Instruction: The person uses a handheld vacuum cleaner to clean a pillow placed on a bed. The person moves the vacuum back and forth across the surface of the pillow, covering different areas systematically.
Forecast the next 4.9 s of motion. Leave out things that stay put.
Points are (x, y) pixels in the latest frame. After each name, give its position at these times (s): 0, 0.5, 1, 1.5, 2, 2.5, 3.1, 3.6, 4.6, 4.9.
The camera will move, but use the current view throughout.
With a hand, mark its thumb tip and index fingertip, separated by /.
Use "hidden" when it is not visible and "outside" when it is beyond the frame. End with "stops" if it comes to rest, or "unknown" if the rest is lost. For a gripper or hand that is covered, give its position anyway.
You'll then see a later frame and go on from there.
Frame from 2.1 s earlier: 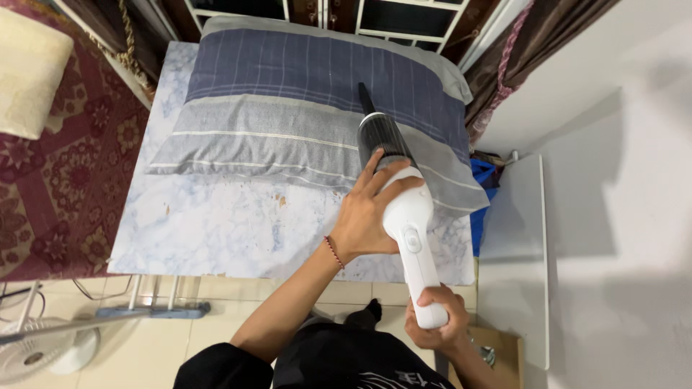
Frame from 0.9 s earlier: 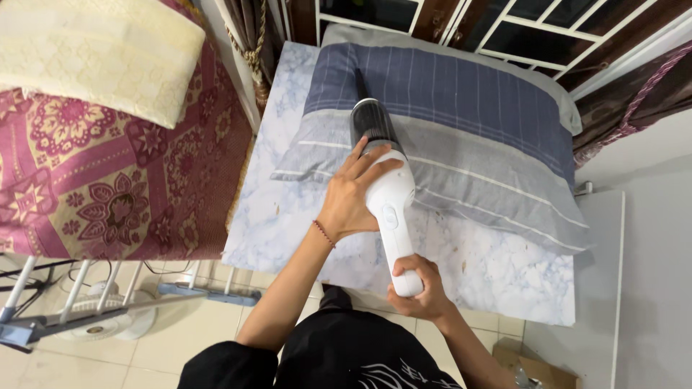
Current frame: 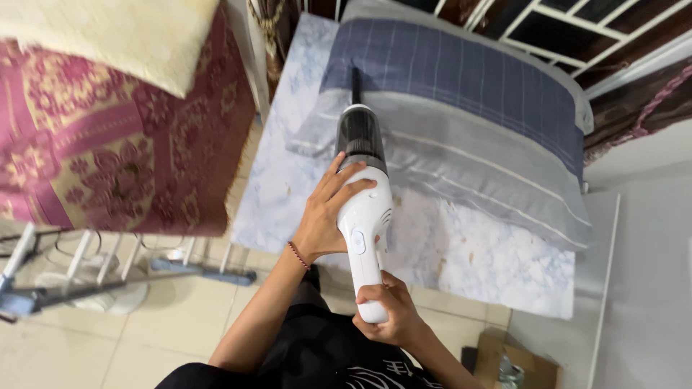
white handheld vacuum cleaner: (364, 200) (336, 103) (337, 168) (327, 287) (304, 329) (289, 319) (326, 375) (384, 344) (351, 102) (353, 131)
left hand: (379, 233)/(372, 185) (341, 135)/(345, 82) (341, 198)/(345, 145) (336, 335)/(333, 282) (319, 380)/(305, 332) (298, 370)/(293, 323) outside/(336, 387) (407, 388)/(403, 349) (360, 127)/(361, 82) (359, 158)/(362, 113)
right hand: (361, 309)/(362, 298) (320, 193)/(322, 177) (326, 267)/(328, 249) outside outside outside outside outside (336, 191)/(339, 175) (338, 226)/(340, 210)

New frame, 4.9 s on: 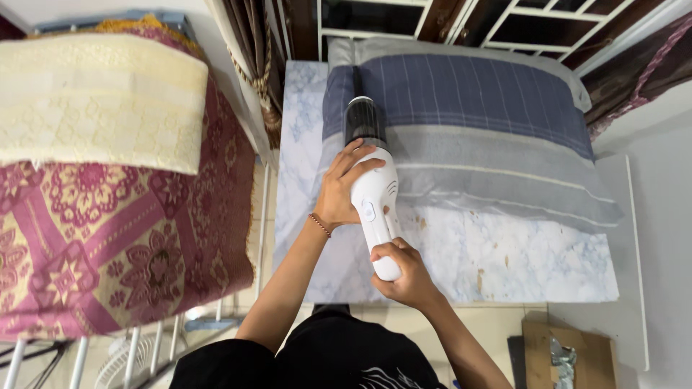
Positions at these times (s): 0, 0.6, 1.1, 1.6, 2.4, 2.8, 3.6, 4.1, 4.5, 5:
white handheld vacuum cleaner: (373, 180) (428, 349) (414, 375) (379, 369) outside outside (380, 279) (418, 287) (418, 316) (410, 261)
left hand: (386, 207)/(381, 165) (453, 386)/(446, 346) outside/(412, 358) outside/(375, 341) outside outside (404, 312)/(376, 260) (446, 326)/(416, 275) (456, 355)/(411, 312) (440, 295)/(403, 248)
right hand: (377, 274)/(377, 260) outside outside outside outside outside outside/(390, 379) outside outside (432, 380)/(433, 368)

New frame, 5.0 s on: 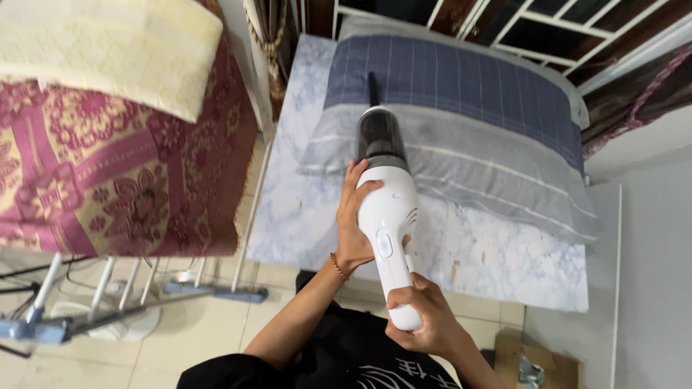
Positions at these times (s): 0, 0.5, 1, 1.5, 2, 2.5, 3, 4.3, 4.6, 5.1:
white handheld vacuum cleaner: (386, 202) (355, 113) (352, 81) (346, 89) (394, 170) (385, 209) (368, 123) (346, 264) (337, 204) (326, 132)
left hand: (408, 235)/(381, 186) (369, 138)/(346, 89) (370, 99)/(346, 48) (363, 110)/(339, 63) (413, 202)/(392, 151) (408, 239)/(376, 188) (384, 152)/(366, 102) (366, 302)/(341, 251) (355, 239)/(336, 189) (340, 159)/(323, 113)
right hand: (390, 318)/(392, 304) (344, 227)/(345, 206) (347, 188)/(351, 168) (342, 195)/(344, 175) (385, 282)/(390, 269) (385, 334)/(386, 319) (358, 218)/(363, 201) (343, 375)/(344, 366) (334, 306)/(336, 293) (315, 223)/(317, 205)

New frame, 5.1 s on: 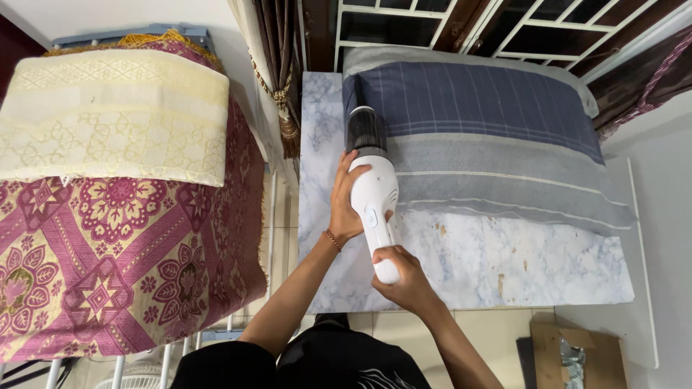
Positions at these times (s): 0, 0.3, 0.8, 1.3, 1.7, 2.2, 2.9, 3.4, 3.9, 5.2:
white handheld vacuum cleaner: (372, 186) (374, 215) (408, 358) outside outside (434, 286) (453, 350) outside (455, 323) (443, 264)
left hand: (392, 212)/(368, 169) (396, 240)/(370, 199) outside/(399, 354) outside outside (468, 326)/(428, 271) outside/(451, 345) outside (490, 362)/(458, 317) (465, 295)/(446, 251)
right hand: (376, 278)/(376, 261) (383, 311)/(382, 296) outside outside outside outside/(454, 382) outside outside outside (446, 366)/(451, 354)

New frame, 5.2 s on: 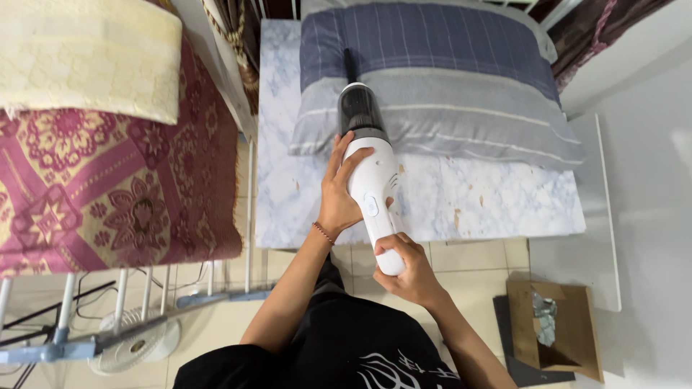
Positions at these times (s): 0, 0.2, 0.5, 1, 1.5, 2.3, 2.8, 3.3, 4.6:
white handheld vacuum cleaner: (371, 170) (386, 218) (412, 287) (435, 281) (390, 131) (389, 109) (437, 234) (458, 274) (403, 106)
left hand: (391, 198)/(371, 154) (410, 252)/(389, 205) (444, 329)/(417, 277) (468, 328)/(443, 278) (413, 162)/(393, 115) (406, 139)/(396, 89) (455, 268)/(457, 223) (486, 315)/(483, 287) (417, 132)/(416, 92)
right hand: (378, 268)/(380, 253) (398, 323)/(400, 311) outside outside (403, 230)/(402, 214) (391, 203)/(394, 185) (449, 339)/(458, 326) outside (404, 197)/(408, 179)

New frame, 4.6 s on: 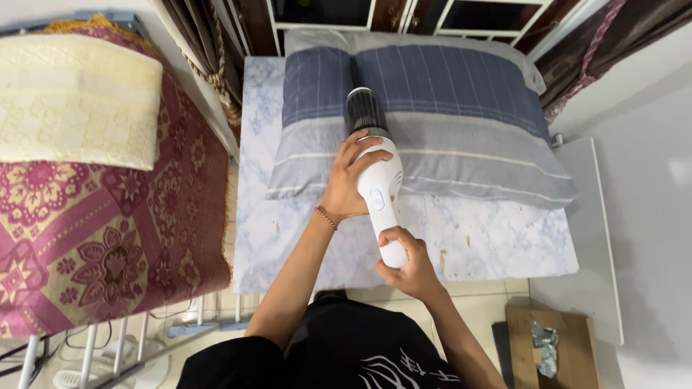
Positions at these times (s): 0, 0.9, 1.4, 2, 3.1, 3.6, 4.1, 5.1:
white handheld vacuum cleaner: (376, 170) (449, 369) (428, 281) (378, 148) (437, 347) (464, 379) (427, 237) (428, 198)
left hand: (391, 197)/(388, 159) outside/(481, 382) (455, 324)/(451, 291) (392, 176)/(392, 138) (458, 387)/(460, 350) outside (445, 271)/(445, 242) (447, 230)/(451, 193)
right hand: (380, 262)/(383, 245) outside outside (378, 238)/(381, 223) outside outside (436, 340)/(439, 331) (429, 300)/(440, 285)

